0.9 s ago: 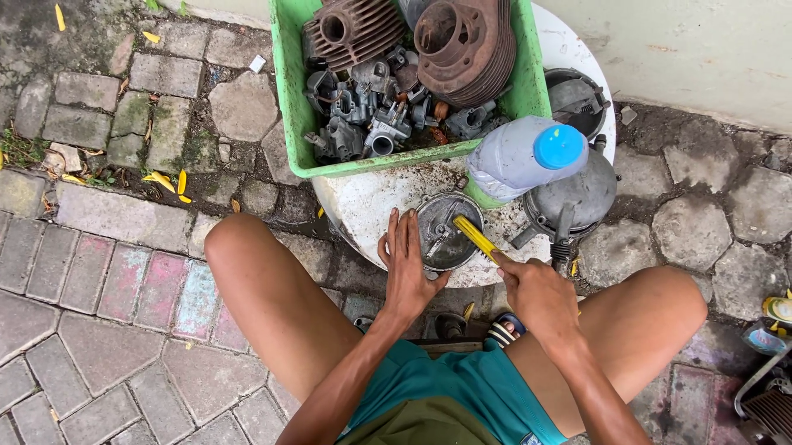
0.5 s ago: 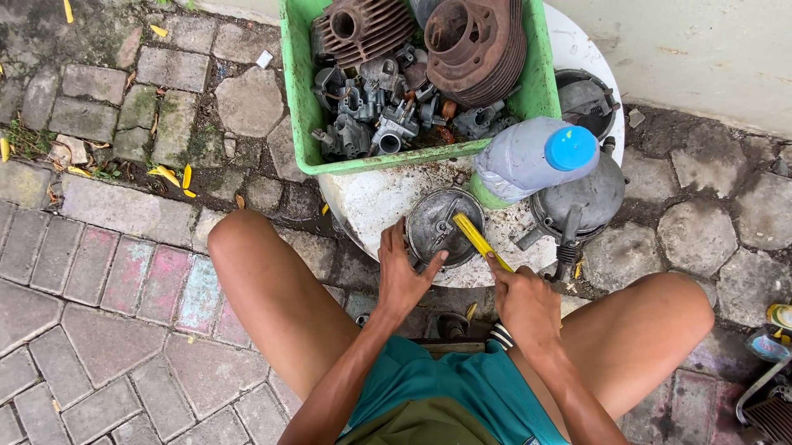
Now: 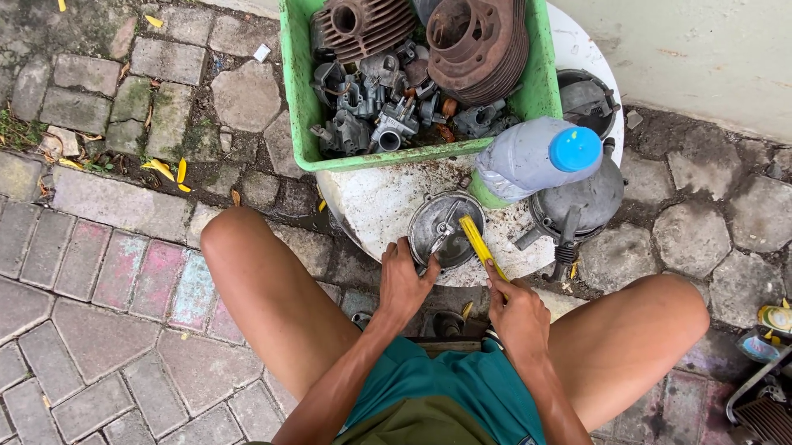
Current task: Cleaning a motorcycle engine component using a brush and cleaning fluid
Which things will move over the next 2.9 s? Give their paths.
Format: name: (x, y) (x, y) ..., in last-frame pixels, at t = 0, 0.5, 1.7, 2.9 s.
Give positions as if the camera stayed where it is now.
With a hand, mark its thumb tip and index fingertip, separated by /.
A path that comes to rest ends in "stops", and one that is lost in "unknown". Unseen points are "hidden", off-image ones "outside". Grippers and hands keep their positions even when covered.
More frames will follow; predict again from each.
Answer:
yellow-handled brush: (479, 246) (472, 248) (467, 261) (474, 233)
left hand: (432, 258)/(415, 250) (414, 257)/(408, 244) stops
right hand: (491, 285)/(483, 273) (486, 284)/(481, 264) (497, 302)/(483, 291) (520, 259)/(492, 235)

